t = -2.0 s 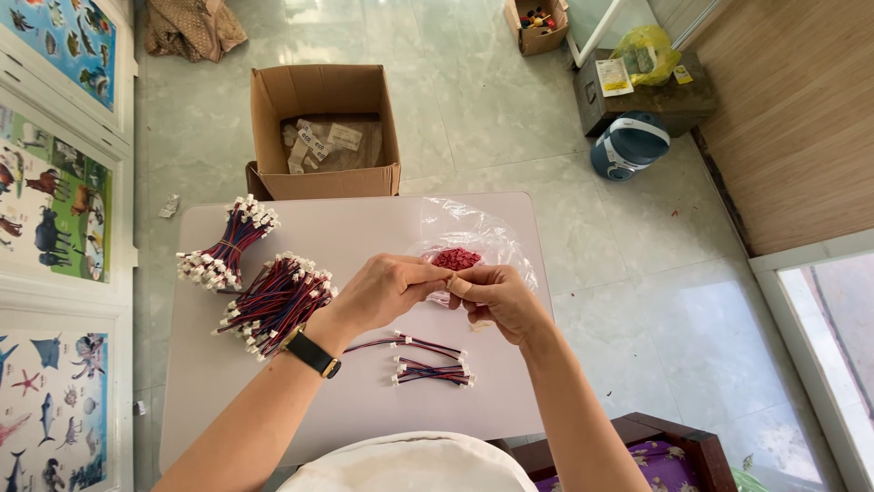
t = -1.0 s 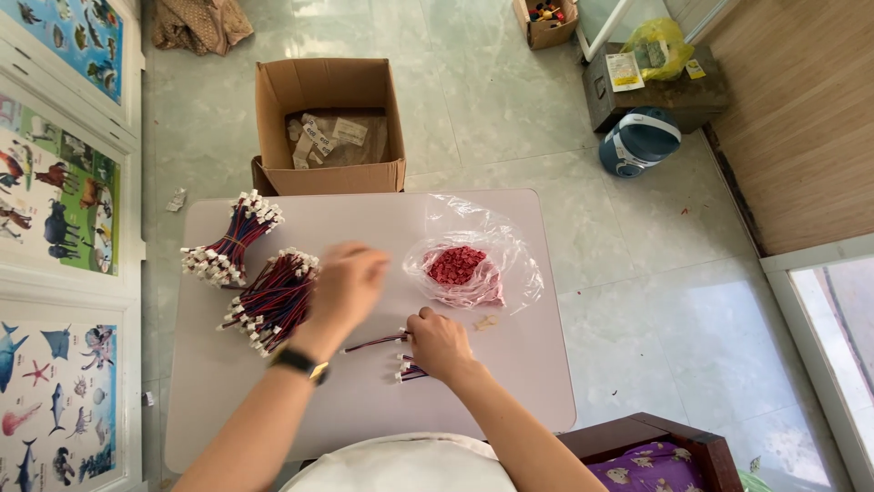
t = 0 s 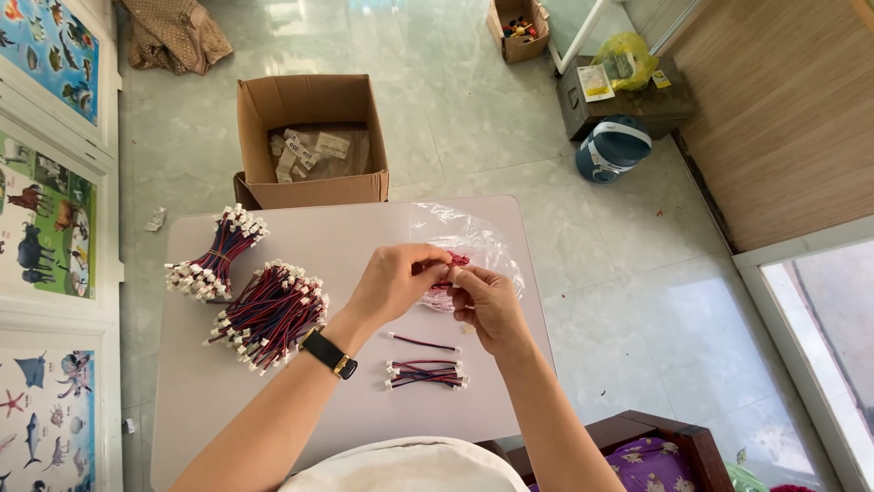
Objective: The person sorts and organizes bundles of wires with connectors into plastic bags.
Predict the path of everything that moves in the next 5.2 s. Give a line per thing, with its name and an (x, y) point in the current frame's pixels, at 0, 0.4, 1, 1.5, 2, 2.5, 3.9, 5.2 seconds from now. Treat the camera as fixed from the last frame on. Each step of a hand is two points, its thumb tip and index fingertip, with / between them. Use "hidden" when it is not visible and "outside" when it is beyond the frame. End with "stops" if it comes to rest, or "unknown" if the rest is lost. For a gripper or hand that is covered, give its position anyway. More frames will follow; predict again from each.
short red and blue wire with white connectors: (460, 298) (462, 299) (456, 300) (459, 301) (374, 275) hidden hidden hidden
short red and blue wire with white connectors: (423, 343) (423, 343) (423, 343) (423, 343) (423, 343) (427, 327) (467, 298) hidden
left hand: (443, 268)/(449, 263) (441, 279)/(444, 270) (438, 278)/(447, 267) (440, 282)/(446, 269) (387, 272)/(393, 260) (430, 271)/(431, 273) (433, 294)/(437, 282) (407, 270)/(408, 266)
right hand: (457, 268)/(450, 278) (456, 272)/(457, 258) (453, 273)/(446, 285) (454, 274)/(446, 283) (439, 292)/(430, 299) (456, 345)/(458, 341) (452, 286)/(448, 276) (450, 350)/(448, 347)

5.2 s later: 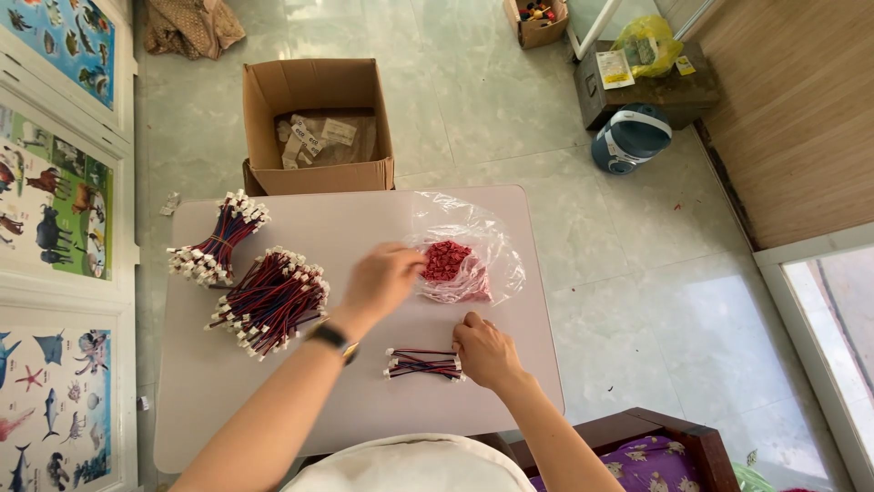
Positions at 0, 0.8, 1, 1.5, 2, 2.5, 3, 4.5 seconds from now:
short red and blue wire with white connectors: (423, 351) (460, 292) (459, 290) (454, 286) (275, 292) hidden hidden hidden
short red and blue wire with white connectors: hidden hidden hidden hidden hidden (426, 371) (418, 315) (462, 295)
left hand: (413, 265)/(415, 261) (442, 284)/(450, 273) (446, 293)/(452, 280) (448, 292)/(453, 278) (300, 283)/(297, 270) (427, 273)/(430, 273) (437, 274)/(437, 277) (448, 272)/(445, 268)
right hand: (459, 345)/(457, 342) (457, 303)/(454, 297) (462, 290)/(460, 283) (457, 282)/(453, 287) (453, 364)/(452, 354) (460, 372)/(459, 366) (449, 315)/(447, 324) (460, 268)/(454, 277)

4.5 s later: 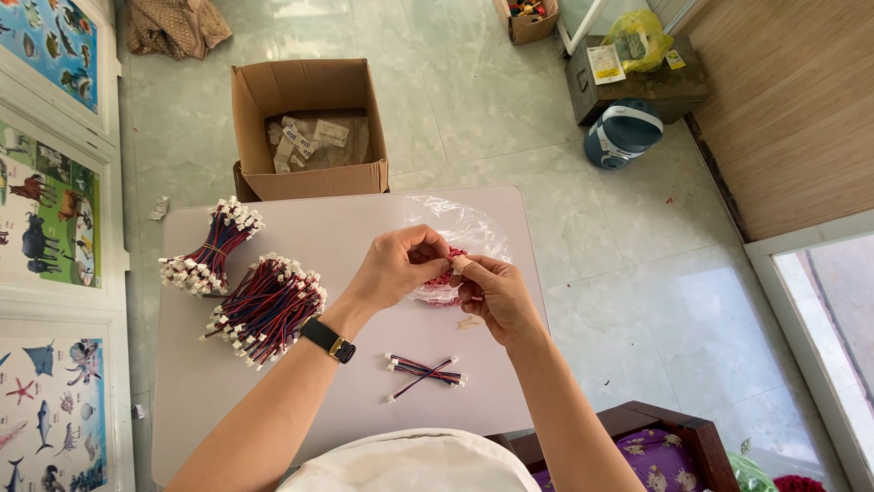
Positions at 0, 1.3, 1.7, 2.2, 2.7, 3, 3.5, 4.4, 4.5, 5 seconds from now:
short red and blue wire with white connectors: (462, 286) (461, 276) (460, 279) (460, 278) (290, 279) hidden hidden hidden hidden hidden
short red and blue wire with white connectors: (421, 379) (421, 379) (421, 379) (421, 379) (421, 379) (431, 355) (447, 312) (452, 298) (450, 299) (466, 310)
left hand: (448, 261)/(445, 258) (449, 265)/(452, 260) (447, 261)/(450, 257) (449, 266)/(454, 258) (312, 269)/(307, 260) (437, 266)/(438, 268) (448, 265)/(449, 264) (453, 282)/(455, 276) stops
right hand: (460, 258)/(454, 268) (463, 257)/(463, 256) (468, 257)/(454, 266) (463, 257)/(457, 266) (469, 358)/(461, 346) (469, 349)/(464, 343) (462, 300)/(457, 303) (466, 280)/(459, 289) (466, 280)/(457, 290) (467, 275)/(464, 286)

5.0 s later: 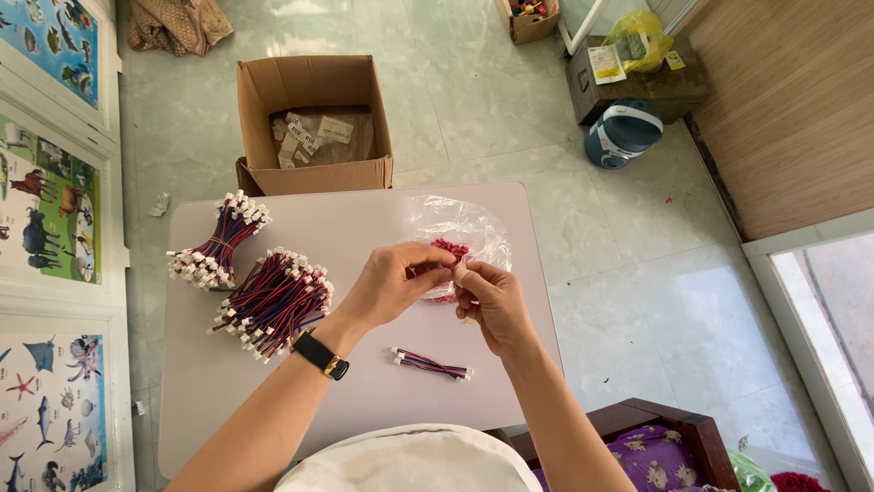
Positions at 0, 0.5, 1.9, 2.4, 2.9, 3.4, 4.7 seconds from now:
short red and blue wire with white connectors: (462, 291) (447, 279) hidden hidden hidden hidden hidden
short red and blue wire with white connectors: hidden hidden (433, 357) (440, 302) (461, 283) (455, 273) (329, 274)
left hand: (448, 273)/(449, 267) (440, 281)/(447, 270) (434, 273)/(434, 269) (444, 273)/(452, 263) (447, 258)/(453, 250) (443, 258)/(451, 246) (355, 267)/(353, 261)
right hand: (459, 267)/(456, 278) (457, 275)/(452, 280) (473, 363)/(464, 352) (463, 301)/(459, 306) (460, 258)/(453, 267) (463, 251)/(454, 250) (444, 313)/(442, 317)

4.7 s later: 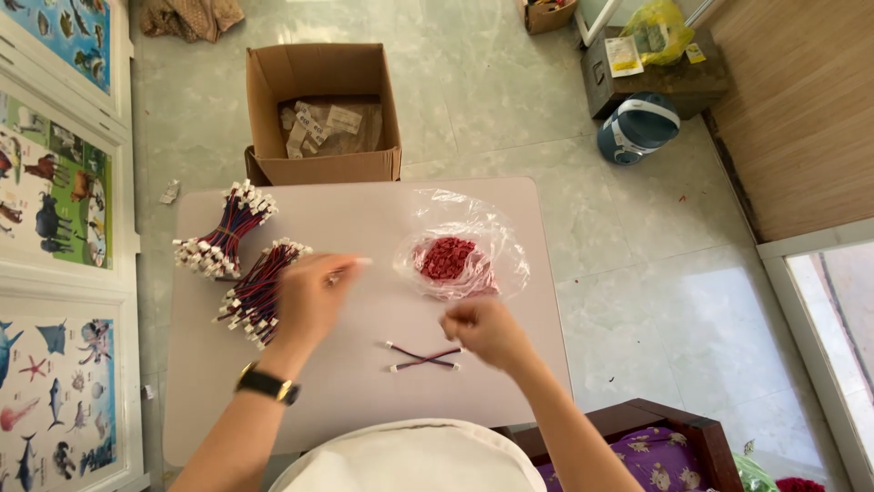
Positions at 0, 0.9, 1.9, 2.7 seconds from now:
short red and blue wire with white connectors: (427, 359) (434, 342) (470, 312) (462, 284)
left hand: (359, 269)/(356, 262) (416, 269)/(418, 268) (450, 261)/(453, 254) (448, 263)/(457, 253)
right hand: (447, 316)/(445, 320) (403, 374)/(395, 368) (462, 262)/(457, 266) (460, 260)/(453, 267)

